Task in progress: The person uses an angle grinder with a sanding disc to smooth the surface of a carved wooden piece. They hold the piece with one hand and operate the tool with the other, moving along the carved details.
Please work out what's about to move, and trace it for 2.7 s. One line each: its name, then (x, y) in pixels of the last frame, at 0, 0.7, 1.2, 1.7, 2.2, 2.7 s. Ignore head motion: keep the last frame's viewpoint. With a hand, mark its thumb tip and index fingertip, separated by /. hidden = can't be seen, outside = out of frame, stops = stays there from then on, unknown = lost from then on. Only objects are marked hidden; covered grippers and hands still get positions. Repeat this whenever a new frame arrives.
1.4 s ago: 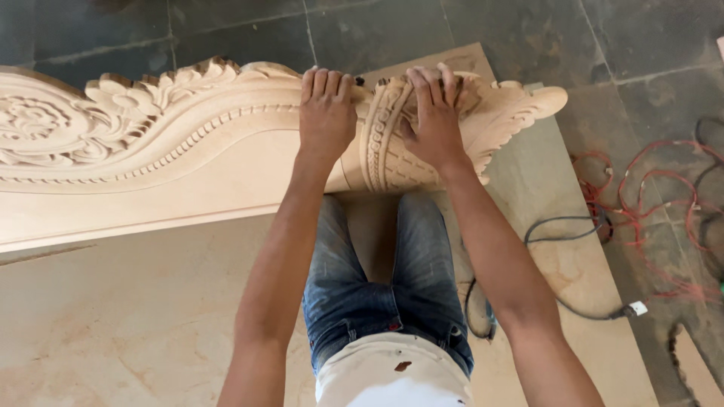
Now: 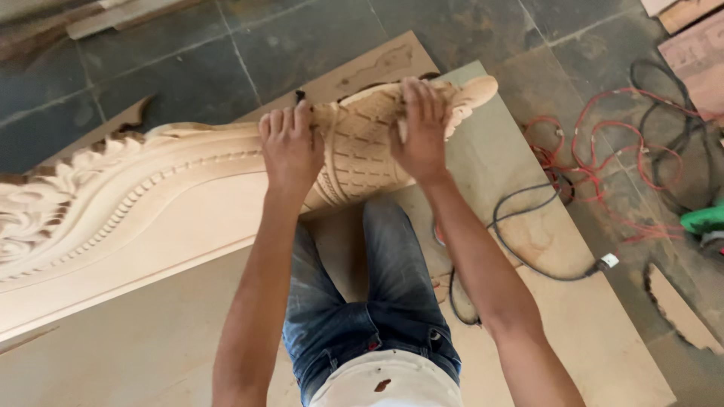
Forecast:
carved wooden headboard panel: (226, 187) (227, 196) (173, 220) (171, 201) (208, 172) (226, 163)
left hand: (314, 130)/(305, 100) (327, 134)/(309, 110) (315, 154)/(296, 145) (272, 127)/(258, 111) (287, 228)/(261, 210) (290, 223)/(264, 208)
right hand: (397, 123)/(404, 80) (395, 126)/(417, 89) (363, 142)/(387, 125) (328, 116)/(339, 102) (331, 101)/(346, 92) (339, 109)/(355, 106)

